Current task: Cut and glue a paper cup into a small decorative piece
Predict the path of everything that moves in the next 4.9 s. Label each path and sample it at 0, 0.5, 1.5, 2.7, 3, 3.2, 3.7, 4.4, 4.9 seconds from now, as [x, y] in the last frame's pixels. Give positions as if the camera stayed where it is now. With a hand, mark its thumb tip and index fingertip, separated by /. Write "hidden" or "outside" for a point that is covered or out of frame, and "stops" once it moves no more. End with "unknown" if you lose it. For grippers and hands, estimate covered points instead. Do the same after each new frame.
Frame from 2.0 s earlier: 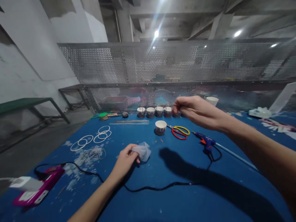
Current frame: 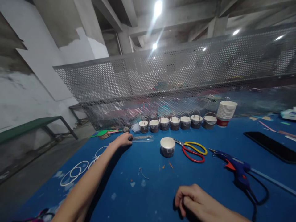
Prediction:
gray yarn ball: [126, 130] [127, 130] hidden [186, 202] [184, 203] [184, 202] [192, 208] [183, 198] [181, 203]
right hand: [184, 201]/[175, 210] [184, 202]/[175, 212] [185, 190]/[177, 193] [190, 187]/[189, 186] [187, 198]/[185, 189] [188, 196]/[186, 188] [194, 191]/[193, 190] [197, 196]/[195, 194] [199, 182]/[200, 187]

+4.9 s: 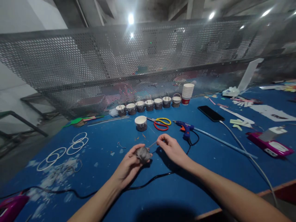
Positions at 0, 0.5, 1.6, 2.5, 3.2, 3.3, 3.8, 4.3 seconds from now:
gray yarn ball: [143, 155] [131, 140] [141, 137] stops
thin metal wire: hidden hidden hidden [147, 139] [151, 156] [149, 154] [136, 145] [126, 143]
left hand: [141, 161]/[143, 146] [134, 143]/[131, 136] [138, 139]/[143, 133] [150, 151]/[149, 154] [144, 157]/[152, 149] [140, 151]/[146, 148] [138, 148]/[136, 147] [124, 142]/[121, 142]
right hand: [157, 141]/[158, 144] [168, 125]/[168, 130] [163, 134]/[166, 135] [151, 149]/[150, 148] [154, 158]/[154, 160] [156, 152]/[155, 152] [150, 150]/[151, 149] [155, 146]/[154, 144]

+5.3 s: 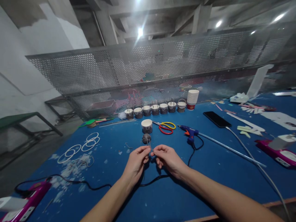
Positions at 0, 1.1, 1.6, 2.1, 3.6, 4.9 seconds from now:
thin metal wire: [150, 150] [139, 157] [144, 157] [148, 158] [161, 152] [153, 149]
blue hot glue gun: [190, 131] [190, 131] [190, 131] [190, 131] [178, 142] [178, 156]
left hand: [152, 149]/[150, 149] [144, 146]/[143, 148] [150, 150]/[149, 151] [156, 150]/[155, 153] [165, 152]/[161, 153] [156, 147]/[154, 151]

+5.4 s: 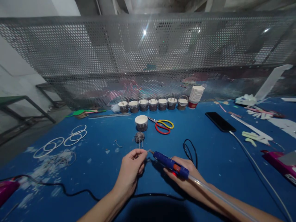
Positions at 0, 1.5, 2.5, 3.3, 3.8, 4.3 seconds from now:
blue hot glue gun: [171, 165] [170, 168] [170, 165] [177, 143] [171, 142] [173, 145]
left hand: [149, 151]/[146, 155] [148, 150]/[145, 155] [148, 151]/[146, 155] [146, 150]/[144, 155] [148, 151]/[145, 155] [153, 156]/[149, 160]
right hand: [166, 168]/[170, 173] [165, 170]/[171, 176] [164, 168]/[169, 174] [170, 147]/[172, 154] [167, 145]/[166, 143] [177, 170]/[176, 171]

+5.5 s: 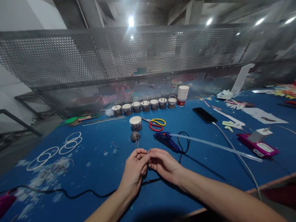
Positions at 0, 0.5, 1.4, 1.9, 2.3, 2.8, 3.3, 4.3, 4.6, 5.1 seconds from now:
thin metal wire: [148, 153] [148, 152] [147, 148] [148, 146] [148, 147] [149, 146] [149, 146] [150, 150] [147, 148] [148, 151]
left hand: [151, 153]/[145, 153] [149, 151]/[144, 150] [145, 148]/[144, 152] [148, 148]/[146, 152] [149, 149]/[146, 150] [150, 150]/[147, 146] [150, 150]/[148, 148] [146, 153]/[151, 153] [144, 150]/[148, 150] [144, 154]/[146, 152]
right hand: [148, 155]/[151, 156] [154, 151]/[156, 151] [152, 146]/[154, 146] [151, 146]/[153, 146] [151, 147]/[151, 147] [152, 147]/[149, 148] [152, 147]/[149, 148] [152, 147]/[149, 150] [151, 150]/[149, 154] [150, 152]/[148, 155]

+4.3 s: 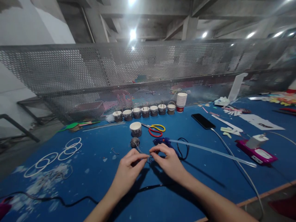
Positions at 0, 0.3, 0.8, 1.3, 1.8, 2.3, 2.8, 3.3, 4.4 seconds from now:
thin metal wire: [149, 155] [147, 154] [148, 157] [149, 156] [148, 154] [147, 154] [149, 159] [147, 155] [144, 161]
left hand: [146, 159]/[151, 159] [144, 156]/[148, 156] [144, 160]/[146, 158] [144, 160]/[149, 159] [144, 158]/[147, 158] [144, 158]/[146, 158] [145, 162]/[151, 162] [144, 157]/[147, 158] [146, 155]/[143, 155]
right hand: [152, 153]/[149, 156] [151, 156]/[149, 160] [150, 158]/[148, 161] [151, 153]/[151, 159] [151, 154]/[151, 160] [151, 155]/[151, 161] [150, 155]/[150, 162] [149, 158]/[148, 163] [144, 166]/[142, 175]

